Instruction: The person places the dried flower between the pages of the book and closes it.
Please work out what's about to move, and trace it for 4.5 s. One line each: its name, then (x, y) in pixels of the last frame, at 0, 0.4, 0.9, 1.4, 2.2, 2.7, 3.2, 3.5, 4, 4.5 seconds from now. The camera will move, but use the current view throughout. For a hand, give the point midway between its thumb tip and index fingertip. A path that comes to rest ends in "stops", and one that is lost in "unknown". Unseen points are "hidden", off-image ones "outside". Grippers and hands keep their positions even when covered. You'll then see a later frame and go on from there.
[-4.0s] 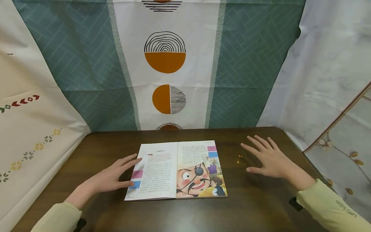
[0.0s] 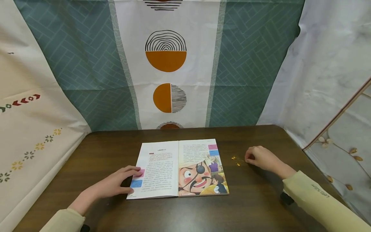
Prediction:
yellow dried flower sprig: (239, 160) (239, 161) (237, 161) (237, 159) (228, 152) (211, 146) (197, 143) (192, 143) (189, 152) (189, 155)
right hand: (245, 162) (246, 162) (244, 162) (244, 161) (233, 153) (216, 147) (201, 145) (196, 146) (192, 154) (192, 159)

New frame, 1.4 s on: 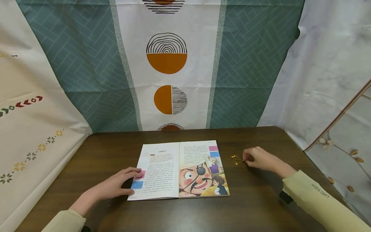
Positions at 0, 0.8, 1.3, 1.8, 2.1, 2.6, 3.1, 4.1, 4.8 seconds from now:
yellow dried flower sprig: (238, 160) (229, 153) (212, 147) (197, 144) (192, 145) (189, 154) (190, 156) stops
right hand: (245, 162) (234, 154) (216, 149) (201, 146) (196, 147) (193, 156) (193, 160) (194, 161) (199, 161)

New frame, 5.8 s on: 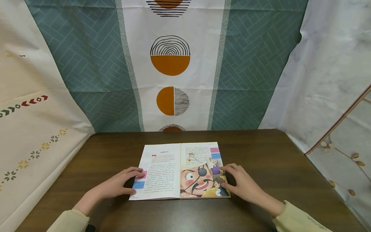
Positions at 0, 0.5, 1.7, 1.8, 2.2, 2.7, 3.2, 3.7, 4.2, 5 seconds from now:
left hand: (140, 185) (140, 184) (140, 168) (140, 167) (139, 165) (140, 164) (139, 163) (138, 161) (137, 155) (143, 145)

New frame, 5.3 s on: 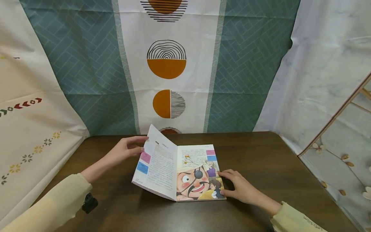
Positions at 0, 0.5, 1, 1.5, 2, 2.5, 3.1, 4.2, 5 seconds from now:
illustrated storybook: (177, 170) (183, 169) (192, 170) (196, 170) (197, 170) (197, 170) stops
left hand: (144, 144) (158, 140) (173, 139) (184, 139) (195, 141) (203, 145) (211, 151) (198, 161) (177, 158)

